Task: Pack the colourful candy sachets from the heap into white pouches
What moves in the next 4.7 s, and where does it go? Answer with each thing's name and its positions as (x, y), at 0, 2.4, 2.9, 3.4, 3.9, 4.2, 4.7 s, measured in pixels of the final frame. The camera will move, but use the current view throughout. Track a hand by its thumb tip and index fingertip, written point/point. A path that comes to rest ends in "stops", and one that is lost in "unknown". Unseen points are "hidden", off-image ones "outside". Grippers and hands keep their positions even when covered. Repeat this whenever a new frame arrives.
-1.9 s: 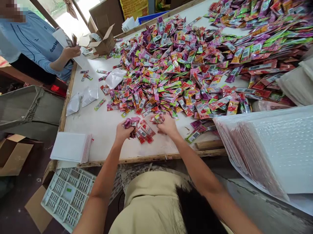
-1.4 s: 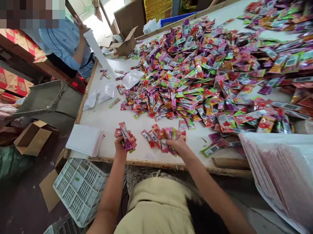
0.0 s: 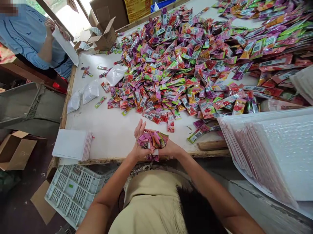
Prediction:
bunch of colourful candy sachets: (153, 142) hidden (165, 132) (149, 140) (152, 139) stops
white padded pouch: (70, 144) (74, 121) (127, 127) (126, 126) (123, 124) (130, 115) (133, 116)
left hand: (156, 149)/(147, 123) (86, 127)/(85, 123) (153, 136)/(144, 128) (143, 130)/(143, 128) (145, 130)/(149, 128) (144, 138)/(144, 125) (145, 142)/(147, 140)

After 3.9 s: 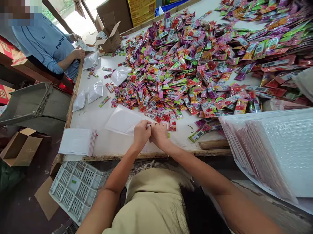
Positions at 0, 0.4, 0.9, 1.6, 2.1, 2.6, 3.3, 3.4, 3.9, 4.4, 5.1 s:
bunch of colourful candy sachets: (154, 137) (156, 137) (156, 137) (151, 136) (152, 134) (152, 135) (152, 140) (150, 142) (149, 142) (148, 138) (143, 138)
white padded pouch: (126, 122) (134, 113) (135, 115) (132, 122) (130, 121) (128, 124) (128, 132) (128, 133) (126, 130) (129, 125) (125, 125)
left hand: (148, 128)/(151, 126) (146, 135)/(146, 123) (147, 140)/(149, 138) (148, 131)/(147, 130) (145, 137)/(146, 133) (144, 139)/(146, 137) (147, 147)/(144, 155) (141, 139)/(138, 144) (143, 134)/(144, 136) (144, 149)/(131, 137) (142, 148)/(145, 149)
right hand: (152, 135)/(154, 127) (153, 132)/(156, 127) (151, 133)/(150, 129) (147, 141)/(148, 126) (152, 133)/(152, 125) (148, 141)/(150, 125) (150, 146)/(148, 132) (148, 148)/(147, 133) (149, 144)/(144, 135) (150, 135)/(148, 127) (140, 141)/(144, 127)

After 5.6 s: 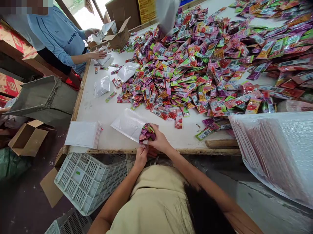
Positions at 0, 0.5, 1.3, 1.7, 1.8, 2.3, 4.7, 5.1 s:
white padded pouch: (130, 125) (128, 125) (131, 128) (129, 135) (129, 135) (130, 134) (150, 130) (153, 126)
left hand: (151, 145)/(154, 149) (143, 145)/(150, 149) (152, 144)/(154, 153) (156, 147)/(156, 158) (156, 148)/(157, 156) (157, 149)/(159, 156) (146, 117)/(147, 111) (151, 118)/(150, 110)
right hand: (146, 142)/(147, 124) (144, 145)/(148, 127) (144, 141)/(146, 129) (146, 133)/(144, 129) (147, 134)/(145, 132) (145, 143)/(142, 132) unknown

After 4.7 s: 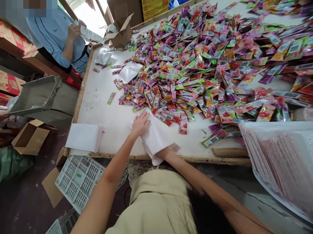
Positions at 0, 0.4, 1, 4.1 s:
white padded pouch: (152, 135) (156, 130) (159, 128) (148, 126)
left hand: (148, 121)/(149, 114) (154, 122)/(153, 114) (170, 134)/(171, 123) (139, 132)/(138, 131)

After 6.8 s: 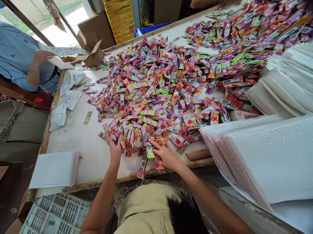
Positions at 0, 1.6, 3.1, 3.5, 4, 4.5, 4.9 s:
left hand: (127, 139)/(115, 130) (135, 129)/(132, 123) unknown
right hand: (161, 155)/(152, 154) (180, 106)/(182, 102) unknown

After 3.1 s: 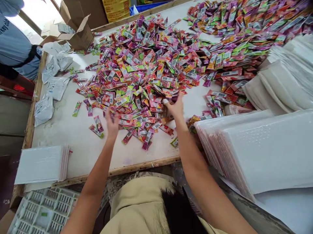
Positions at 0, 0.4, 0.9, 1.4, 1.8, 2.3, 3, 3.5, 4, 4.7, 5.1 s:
small bunch of purple and green sachets: hidden hidden hidden hidden (114, 139) (115, 138) (111, 142) (127, 137) (127, 140) (96, 133) (93, 136)
small bunch of orange and purple sachets: hidden hidden hidden hidden (160, 136) (159, 134) (165, 134) (147, 115) (149, 142) (148, 130) (160, 128)

